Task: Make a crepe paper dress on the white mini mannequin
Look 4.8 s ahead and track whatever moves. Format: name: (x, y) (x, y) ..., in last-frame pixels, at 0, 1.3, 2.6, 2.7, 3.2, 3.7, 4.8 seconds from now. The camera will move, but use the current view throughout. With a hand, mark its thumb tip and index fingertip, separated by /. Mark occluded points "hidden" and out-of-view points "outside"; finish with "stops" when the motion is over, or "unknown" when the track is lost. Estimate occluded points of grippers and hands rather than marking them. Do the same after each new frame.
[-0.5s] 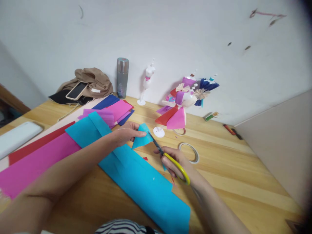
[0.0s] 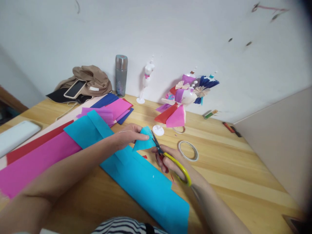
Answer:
small turquoise crepe paper triangle: (144, 140) (145, 142) (148, 148) (148, 148) (147, 148) (142, 137) (143, 138)
left hand: (154, 139)/(147, 143) (154, 141)/(143, 144) (155, 148)/(150, 150) (155, 148)/(150, 150) (155, 148)/(149, 149) (151, 133)/(146, 138) (151, 135)/(142, 139)

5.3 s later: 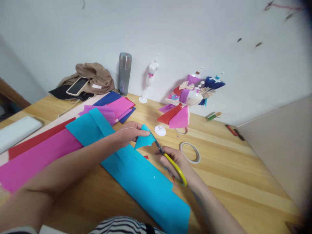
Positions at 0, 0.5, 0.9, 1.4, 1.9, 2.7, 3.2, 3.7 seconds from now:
scissors with yellow and red handles: (165, 156) (166, 155) (170, 152) (172, 151) (168, 154) (168, 155) (168, 155) hidden
small turquoise crepe paper triangle: (145, 138) (147, 141) (152, 150) (152, 139) stops
left hand: (154, 135)/(150, 140) (158, 140)/(148, 142) (160, 153)/(155, 153) (156, 144)/(157, 139) (154, 143)/(158, 137) (155, 143)/(158, 139) stops
right hand: (157, 155)/(156, 160) (158, 155)/(154, 150) (156, 153)/(159, 146) (168, 149)/(159, 146) (161, 154)/(156, 153) (160, 152)/(157, 158) (159, 152)/(159, 160) unknown

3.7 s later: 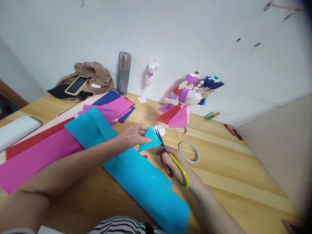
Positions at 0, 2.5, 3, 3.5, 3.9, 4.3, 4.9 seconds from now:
scissors with yellow and red handles: hidden hidden (166, 154) (167, 154) (159, 161) (157, 161) (160, 163)
small turquoise crepe paper triangle: (151, 140) (151, 144) (151, 142) (148, 136) (140, 121) (143, 126) (159, 139)
left hand: (154, 143)/(156, 140) (152, 147)/(154, 144) (153, 147)/(155, 143) (152, 138)/(152, 136) (144, 123)/(143, 119) (150, 127)/(146, 123) (160, 130)/(156, 136)

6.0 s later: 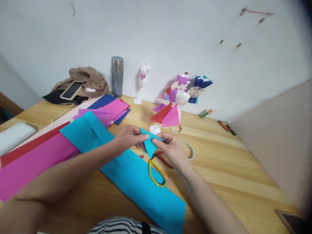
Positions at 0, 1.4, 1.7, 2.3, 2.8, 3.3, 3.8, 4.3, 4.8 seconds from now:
small turquoise crepe paper triangle: (150, 143) (153, 138) (153, 140) (154, 143) (149, 146) (159, 146) (192, 123) (188, 122) (181, 120)
left hand: (155, 139)/(147, 144) (157, 152)/(147, 154) (156, 143)/(145, 150) (151, 153)/(144, 153) (153, 137)/(146, 141) (154, 138)/(149, 140) (166, 126)/(166, 129) (171, 120)/(162, 126) (168, 118)/(161, 125)
right hand: (150, 139)/(153, 143) (152, 136)/(156, 143) (153, 136)/(155, 142) (151, 137)/(156, 143) (147, 141)/(151, 146) (159, 139)/(161, 143) (194, 117)/(195, 119) (190, 116)/(191, 119) (181, 115)/(182, 116)

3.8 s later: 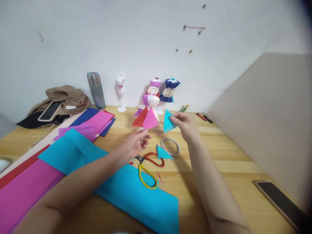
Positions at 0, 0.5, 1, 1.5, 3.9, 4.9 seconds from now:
small turquoise crepe paper triangle: (168, 122) (165, 122) (159, 121) (158, 120) (157, 117) (156, 116)
left hand: (148, 130)/(148, 132) (150, 124)/(144, 130) (148, 122)/(142, 129) (149, 123)/(144, 129) (154, 113)/(152, 105) (124, 105)/(123, 105)
right hand: (168, 117)/(170, 119) (165, 116)/(167, 119) (157, 117)/(160, 118) (156, 116)/(158, 118) stops

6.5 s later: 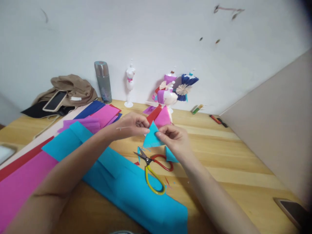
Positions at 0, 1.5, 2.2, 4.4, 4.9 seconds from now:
small turquoise crepe paper triangle: (152, 136) (133, 118) (135, 116) hidden hidden
left hand: (150, 131)/(148, 131) (130, 117)/(130, 117) (132, 115)/(133, 115) unknown
right hand: (156, 132)/(159, 136) (150, 98)/(148, 103) (151, 97)/(149, 101) (155, 95)/(156, 98) (155, 94)/(156, 97)

